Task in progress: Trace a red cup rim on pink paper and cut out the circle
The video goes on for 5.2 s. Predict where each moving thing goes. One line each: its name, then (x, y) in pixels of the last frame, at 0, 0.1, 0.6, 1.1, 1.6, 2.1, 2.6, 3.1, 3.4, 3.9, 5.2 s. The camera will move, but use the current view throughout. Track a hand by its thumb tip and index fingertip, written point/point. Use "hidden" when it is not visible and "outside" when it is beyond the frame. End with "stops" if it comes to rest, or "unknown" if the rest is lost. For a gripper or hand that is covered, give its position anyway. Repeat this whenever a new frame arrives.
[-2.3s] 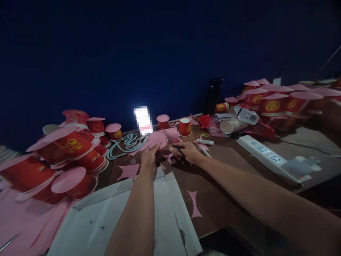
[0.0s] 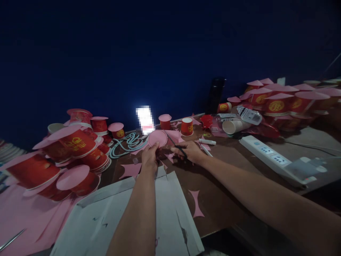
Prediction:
left hand: (160, 141)/(158, 144) (160, 141)/(158, 143) (158, 141)/(157, 143) (158, 140)/(155, 143) (159, 140)/(158, 144) (160, 141)/(159, 143) (160, 141)/(158, 144) (159, 141)/(158, 144) (159, 140)/(157, 143) (159, 140)/(157, 143) (158, 142)/(152, 138)

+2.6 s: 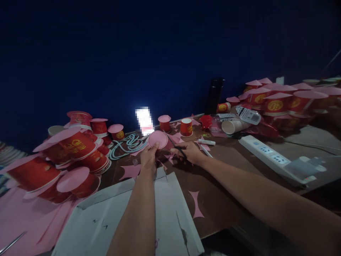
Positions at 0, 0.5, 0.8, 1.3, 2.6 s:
left hand: (159, 142)/(158, 145) (159, 142)/(157, 145) (158, 141)/(156, 144) (158, 141)/(156, 144) (158, 143)/(151, 139)

